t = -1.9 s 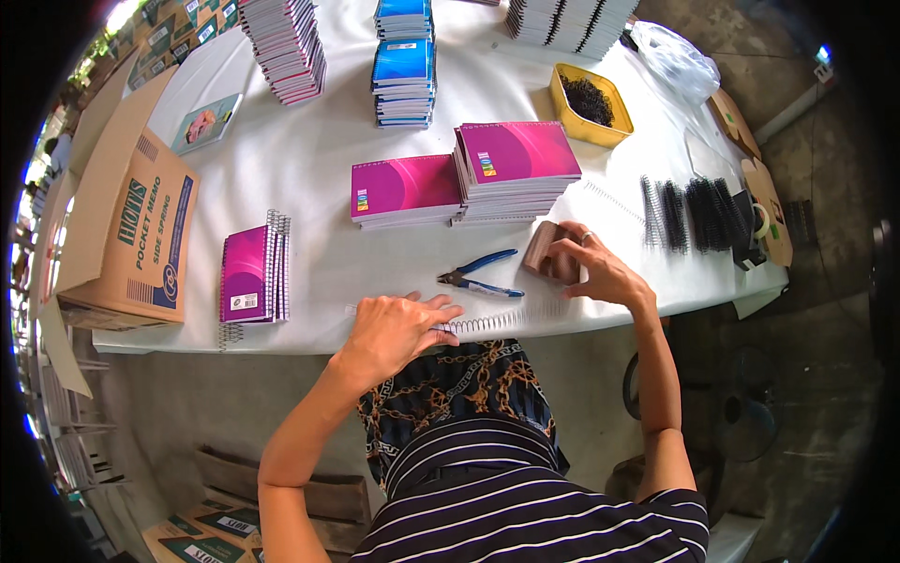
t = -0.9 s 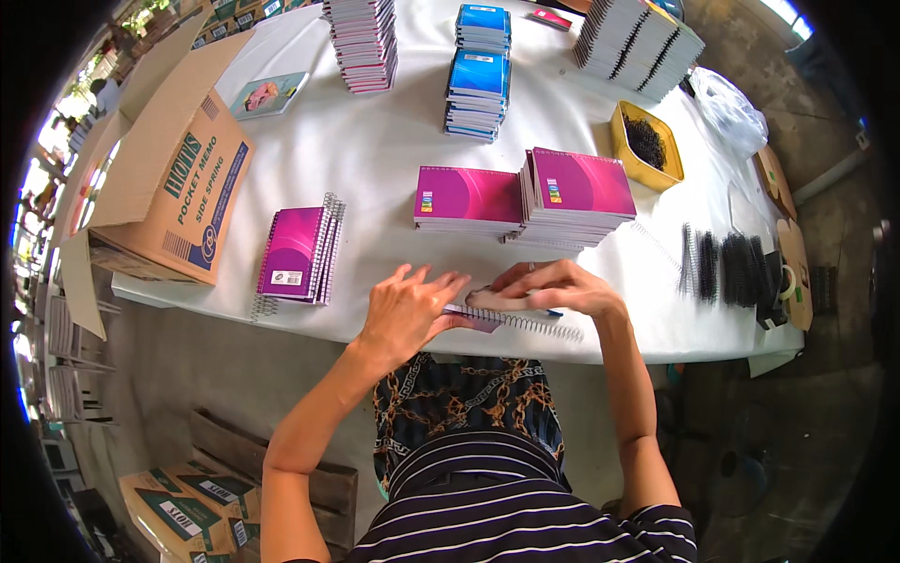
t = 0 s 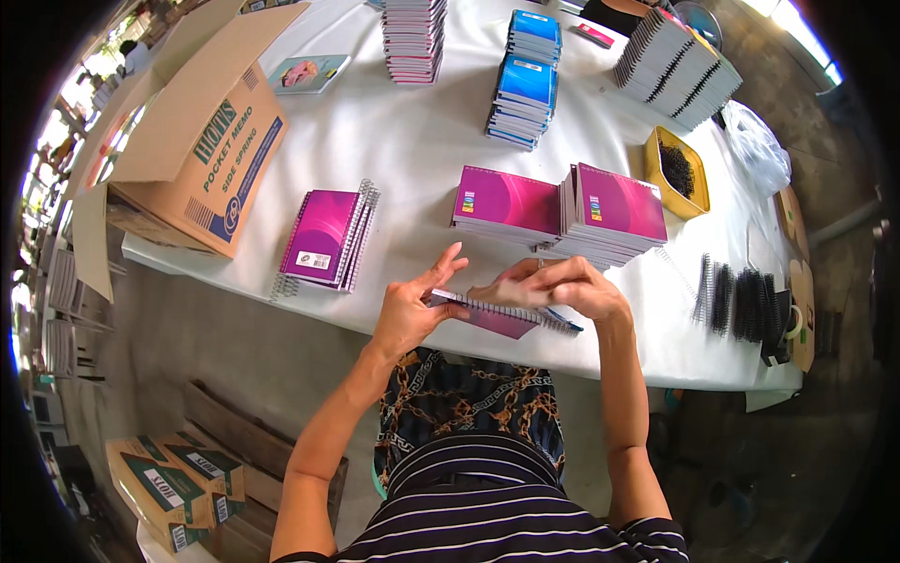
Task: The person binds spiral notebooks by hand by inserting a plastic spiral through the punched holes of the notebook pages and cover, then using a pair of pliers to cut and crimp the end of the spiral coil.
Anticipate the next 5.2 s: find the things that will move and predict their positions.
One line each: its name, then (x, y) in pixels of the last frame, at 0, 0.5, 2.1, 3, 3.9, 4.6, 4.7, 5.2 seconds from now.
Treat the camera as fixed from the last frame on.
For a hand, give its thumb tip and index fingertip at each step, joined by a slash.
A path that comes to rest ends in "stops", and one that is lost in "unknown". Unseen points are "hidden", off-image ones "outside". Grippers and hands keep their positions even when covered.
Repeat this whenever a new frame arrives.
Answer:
brown rubbing pad: (506, 293) (511, 286) (624, 304) stops
blue-handled pliers: (562, 315) (562, 315) (484, 340) (545, 273) stops
magenta notebook: (484, 314) (485, 310) (452, 276) (303, 236) (321, 224) stops
magenta notebook: (508, 201) (508, 201) (508, 201) (508, 201) (467, 282) (386, 286) (386, 284) (380, 292)
white punched sheet: hidden hidden hidden hidden (506, 201) (499, 203) (498, 203) (472, 324)
black spiral coil: (513, 312) (490, 295) (466, 278) hidden hidden hidden hidden hidden
left hand: (469, 315)/(457, 239) (468, 307)/(453, 245) (465, 307)/(456, 264) (297, 216)/(299, 193) (429, 247)/(462, 246) (342, 278)/(355, 241) (337, 276)/(352, 240) (318, 287)/(342, 245)
right hand: (531, 300)/(507, 293) (541, 306)/(525, 286) (475, 357)/(475, 332) (330, 276)/(318, 252) (487, 307)/(493, 268) (513, 236)/(508, 213) (517, 231)/(511, 214) (505, 342)/(492, 318)

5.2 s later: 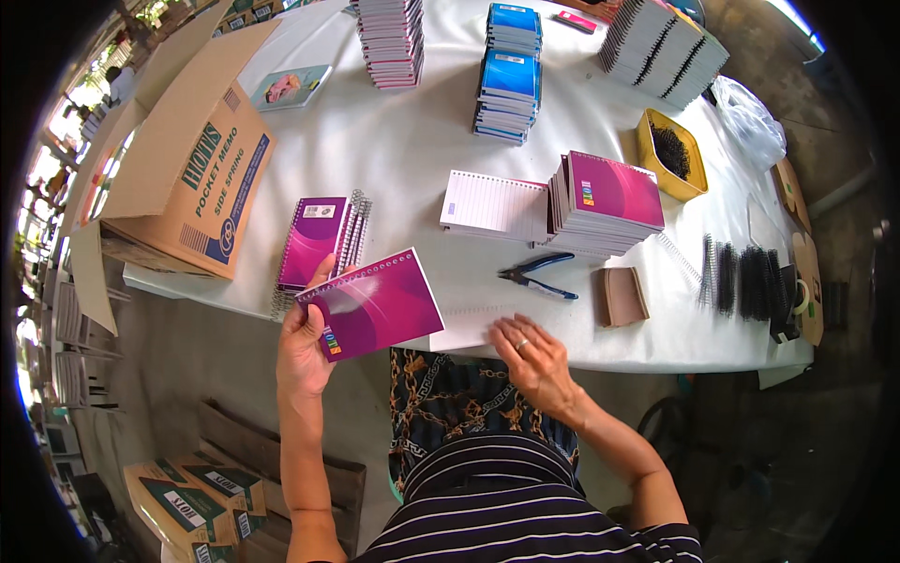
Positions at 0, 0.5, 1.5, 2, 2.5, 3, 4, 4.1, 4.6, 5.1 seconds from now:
magenta notebook: (375, 304) (355, 294) (375, 308) (380, 313) (382, 316) (382, 314) (505, 339) (505, 340) (505, 343) (518, 322)
magenta notebook: hidden hidden hidden hidden hidden (460, 212) (475, 196) stops
white punched sheet: (471, 328) (488, 263) (476, 200) (477, 199) (489, 199) (446, 184) (510, 373) (511, 374) hidden hidden
left hand: (313, 305)/(334, 260) (290, 303)/(307, 255) (311, 313)/(328, 270) (320, 318)/(336, 275) (323, 321)/(339, 277) (325, 319)/(342, 277) (481, 334)/(453, 286) (484, 337)/(458, 288) (474, 338)/(436, 266) (522, 333)/(519, 261)
right hand: (506, 342)/(492, 320) (533, 284)/(528, 278) (508, 222)/(502, 208) (513, 219)/(503, 212) (439, 224)/(446, 212) (447, 205)/(448, 202) (541, 341)/(557, 312) (549, 339)/(570, 308) (533, 355)/(544, 320) (501, 332)/(504, 313)

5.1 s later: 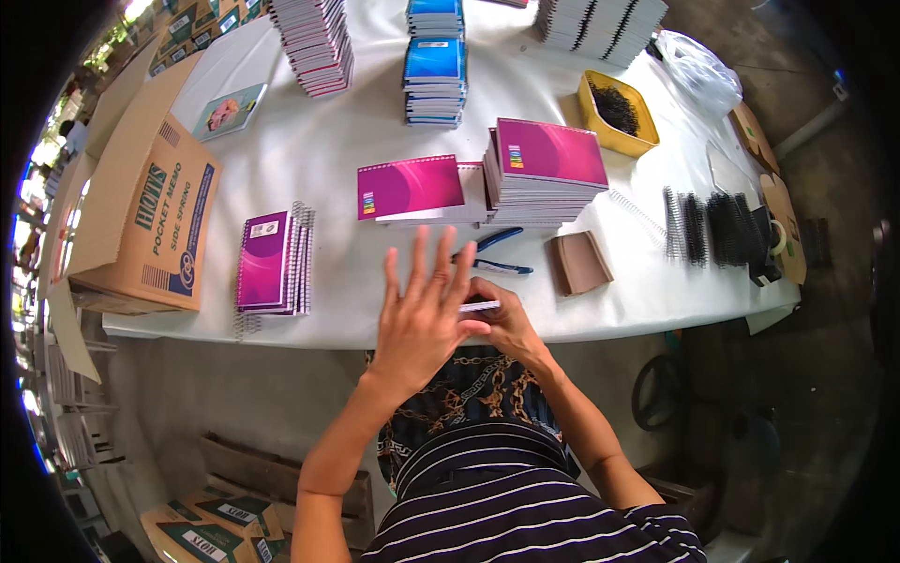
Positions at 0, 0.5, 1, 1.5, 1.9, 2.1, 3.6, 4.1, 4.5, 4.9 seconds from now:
brown rubbing pad: (581, 263) (581, 263) (581, 263) (581, 263) (581, 263) (581, 263) (484, 288) (460, 284) (463, 278) (448, 277)
magenta notebook: (471, 307) (461, 310) (458, 302) (451, 303) (449, 302) (450, 303) (423, 301) (416, 295) (429, 298) (427, 301)
black spiral coil: (637, 214) (639, 205) (518, 294) (512, 293) (505, 297) (500, 296) (498, 319) (481, 306) stops
left hand: (475, 318)/(455, 246) (481, 321)/(490, 276) (478, 315)/(486, 269) (476, 312)/(490, 264) (474, 308)/(484, 264) (476, 305)/(490, 260) (445, 324)/(443, 260) (431, 319)/(426, 282) (433, 320)/(426, 284) (430, 313)/(423, 244)
right hand: (458, 320)/(458, 300) (615, 202)/(614, 191) (501, 305)/(494, 288) (500, 303)/(495, 287) (504, 309)/(497, 286) (508, 304)/(507, 285) (507, 294)/(483, 285) (493, 288)/(473, 277) (491, 292)/(470, 277) (477, 286)/(460, 275)

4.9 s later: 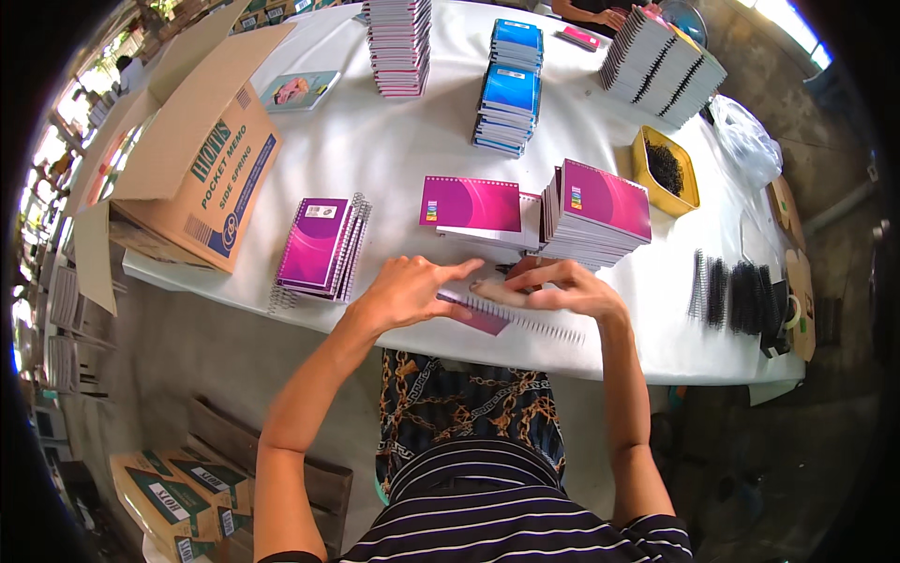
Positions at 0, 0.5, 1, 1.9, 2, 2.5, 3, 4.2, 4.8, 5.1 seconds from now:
brown rubbing pad: (502, 293) (494, 295) (474, 296) (601, 301) (621, 300) stops
blue-handled pliers: (515, 267) (515, 267) (515, 267) (515, 267) (515, 267) (529, 279) (475, 342) (539, 293) stops
magenta notebook: (468, 311) (467, 311) (463, 312) (467, 318) (470, 318) (430, 289) (435, 284) (315, 238) stops
magenta notebook: (471, 204) (471, 204) (471, 204) (471, 204) (471, 204) (471, 204) (471, 204) (471, 213) (467, 235) (448, 291)
black spiral coil: (525, 322) (512, 317) (498, 327) (485, 317) (479, 306) (449, 298) (454, 287) hidden hidden hidden
left hand: (470, 323)/(476, 257) (461, 314)/(443, 229) (461, 320)/(437, 239) (458, 327)/(468, 288) (455, 325)/(467, 297) (446, 332)/(435, 286) (449, 322)/(438, 275) (405, 272)/(401, 238) (394, 233)/(445, 248) (388, 247)/(446, 253)
right hand: (523, 307)/(507, 293) (522, 301)/(501, 293) (511, 318)/(491, 302) (608, 323)/(614, 300) (622, 319)/(632, 294) (522, 303)/(537, 266) (470, 360)/(473, 329) (492, 249)/(479, 214) (495, 255)/(488, 237) (476, 316)/(465, 296)

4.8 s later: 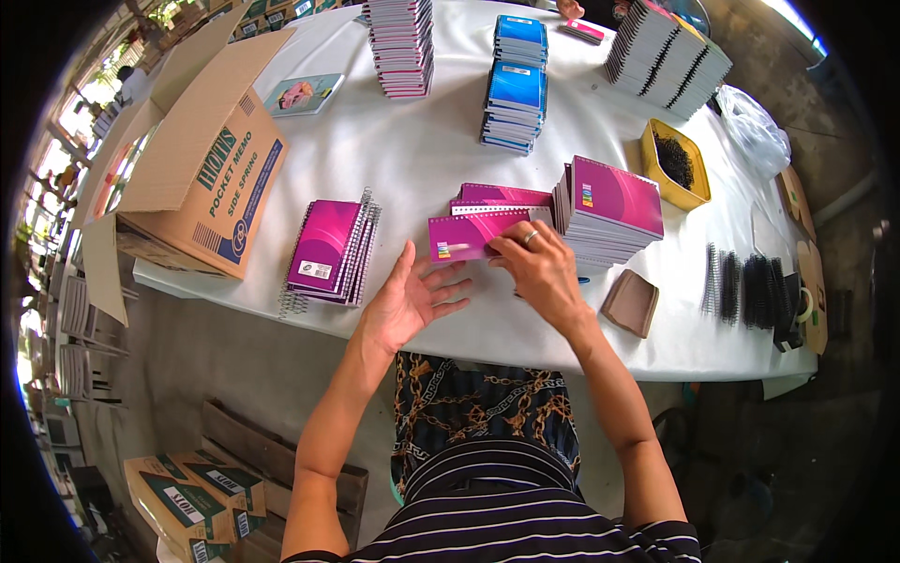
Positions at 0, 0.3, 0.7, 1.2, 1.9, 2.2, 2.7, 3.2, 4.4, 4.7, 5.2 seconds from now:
brown rubbing pad: (630, 303) (630, 303) (630, 303) (630, 303) (630, 303) (630, 303) (630, 303) (630, 303) (630, 300) (547, 336) (554, 330)
magenta notebook: (478, 236) (460, 294) (499, 330) (519, 340) (515, 333) (518, 329) (507, 325) (510, 325) (494, 345) stops
black spiral coil: hidden hidden hidden hidden (714, 261) (680, 278) (569, 327) (549, 327) (577, 368) (568, 363) (548, 355)
left hand: (404, 237)/(456, 250) (398, 251)/(457, 256) (485, 349)/(483, 275) (529, 360)/(544, 293) (523, 343)/(540, 296) (522, 339)/(542, 295) (519, 336)/(547, 292) (527, 333)/(538, 291) (518, 365)/(533, 336) (500, 354)/(522, 301) (495, 346)/(512, 292)
right hand: (506, 256)/(499, 238) (489, 319)/(477, 299) (514, 342)/(529, 316) (506, 351)/(513, 326) (712, 251)/(716, 249) (626, 301)/(623, 280) (552, 338)/(553, 321) (555, 336)/(553, 322) (635, 334)/(636, 297) (573, 350)/(554, 333) (564, 341)/(539, 326)

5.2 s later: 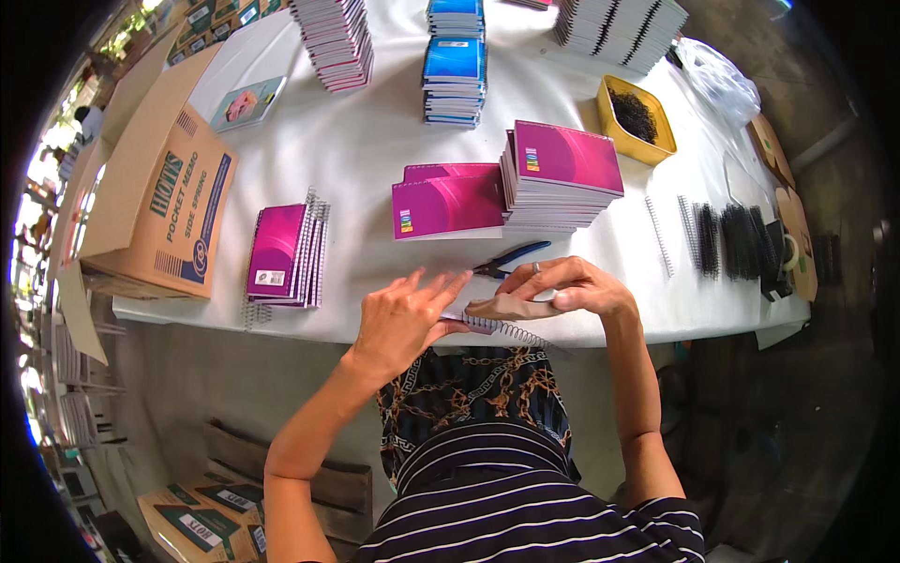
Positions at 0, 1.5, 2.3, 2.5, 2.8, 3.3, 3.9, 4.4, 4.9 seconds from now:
brown rubbing pad: (509, 307) (449, 297) (558, 271) (601, 266) (619, 268) stops
blue-handled pliers: (506, 263) (506, 263) (506, 263) (506, 263) (510, 259) (469, 342) (525, 277) (525, 277) hidden
magenta notebook: (458, 322) (455, 315) (458, 312) (455, 311) (430, 288) (443, 290) (435, 284) (278, 261) (275, 249)
magenta notebook: (447, 205) (447, 205) (447, 205) (447, 205) (447, 205) (447, 205) (447, 205) (433, 194) (456, 260)
black spiral coil: (515, 332) (486, 315) (475, 306) (470, 306) (437, 289) (454, 292) (453, 291) (263, 220) (248, 240)
left hand: (460, 329)/(469, 272) (448, 320)/(409, 243) (439, 326)/(442, 276) (435, 321)/(444, 279) (434, 324)/(412, 275) (448, 317)/(433, 271) (444, 317)/(434, 272) (241, 259)/(231, 224) (257, 256)/(231, 237)
right hand: (527, 317)/(501, 303) (498, 306)/(477, 295) (586, 295)/(582, 269) (584, 283)/(591, 252) (516, 281)/(512, 249) (481, 364)/(472, 327) (506, 266)/(499, 230) (458, 193)/(458, 171) (484, 259)/(484, 234)

